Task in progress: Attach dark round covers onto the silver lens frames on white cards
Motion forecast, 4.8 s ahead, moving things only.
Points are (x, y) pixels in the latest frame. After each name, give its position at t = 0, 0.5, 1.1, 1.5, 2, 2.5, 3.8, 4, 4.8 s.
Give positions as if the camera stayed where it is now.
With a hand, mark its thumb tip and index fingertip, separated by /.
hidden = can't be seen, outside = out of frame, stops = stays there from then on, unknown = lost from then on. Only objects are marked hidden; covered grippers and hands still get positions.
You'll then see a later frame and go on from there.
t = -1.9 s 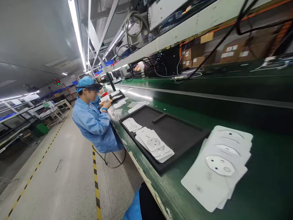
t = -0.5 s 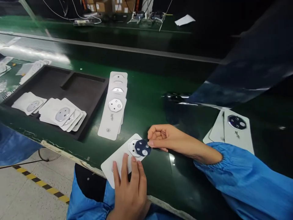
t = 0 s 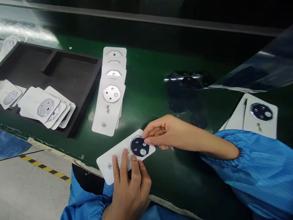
white card with silver lens frame: (126, 157) (127, 160) (126, 161) (125, 161) (123, 160) (118, 152) (275, 120) (271, 124) (271, 124)
dark round cover: (140, 147) (141, 148) (141, 149) (140, 149) (140, 148) (133, 140) (276, 101) (276, 102) (276, 106)
white card with silver lens frame: (108, 107) (108, 107) (108, 107) (108, 107) (108, 107) (108, 107) (104, 109) (102, 113) (120, 145)
left hand: (135, 175)/(141, 164) (135, 173)/(142, 166) (135, 172)/(142, 165) (136, 172)/(143, 164) (136, 172)/(142, 165) (141, 179)/(142, 162) (102, 130)/(84, 118) (101, 139)/(79, 127) (175, 184)/(171, 158)
right hand: (143, 145)/(144, 142) (145, 139)/(142, 142) (145, 139)/(143, 142) (146, 139)/(144, 142) (147, 134)/(150, 139) (131, 145)/(146, 143) outside unknown

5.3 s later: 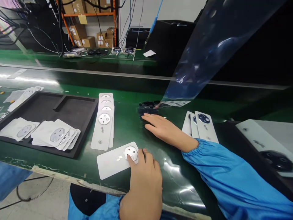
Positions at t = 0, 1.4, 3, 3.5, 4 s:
dark round cover: hidden (133, 143) (132, 149) stops
left hand: (156, 179)/(152, 160) (136, 179)/(138, 171) unknown
right hand: (152, 126)/(147, 130) (138, 145)/(141, 149) (132, 145)/(139, 153) (134, 145)/(141, 153) (129, 149)/(143, 149)

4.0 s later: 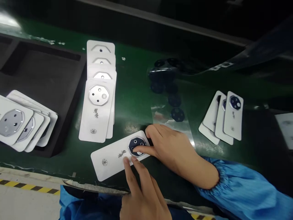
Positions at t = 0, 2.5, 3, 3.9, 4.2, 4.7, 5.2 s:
white card with silver lens frame: (120, 155) (243, 116) stops
dark round cover: (138, 146) hidden (243, 101) stops
white card with silver lens frame: (96, 110) (119, 146) (123, 149) (110, 156) (110, 158) (113, 177) (113, 177)
dark round cover: hidden (164, 112) (167, 110) (167, 113) (180, 117) (171, 139) (161, 164)
clear plastic film strip of dark covers: (176, 67) (176, 67) (176, 67) (174, 53) (166, 53) (179, 59) (179, 59)
left hand: (140, 183)/(139, 166) (98, 178)/(112, 150) (109, 175)/(120, 153) (166, 177)/(153, 144) (170, 184)/(156, 146) (175, 165)/(160, 138) (161, 171)/(159, 173)
right hand: (136, 148)/(151, 141) (219, 93)/(209, 95) (168, 118)/(158, 101) (169, 124)/(167, 123) (207, 111)/(194, 122) unknown

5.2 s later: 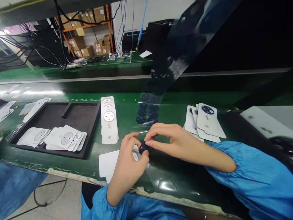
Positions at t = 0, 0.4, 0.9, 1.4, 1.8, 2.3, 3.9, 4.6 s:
white card with silver lens frame: (120, 162) (123, 160) (125, 160) (125, 161) (126, 161) (125, 160) (203, 121) (203, 121)
dark round cover: (144, 149) (133, 151) (131, 156) (132, 158) (132, 158) (133, 158) (203, 114) (203, 114)
white card with silver lens frame: (122, 170) (122, 170) (122, 170) (122, 170) (122, 170) (122, 170) (122, 170) (118, 165)
left hand: (143, 151)/(141, 151) (122, 167)/(119, 150) (123, 176)/(117, 160) (121, 175)/(120, 159) (121, 175)/(119, 160) (121, 175)/(120, 160) (116, 140)/(104, 130) (162, 186)/(150, 148)
right hand: (147, 141)/(146, 143) (137, 147)/(137, 142) (135, 151)/(137, 150) (135, 153)/(137, 152) stops

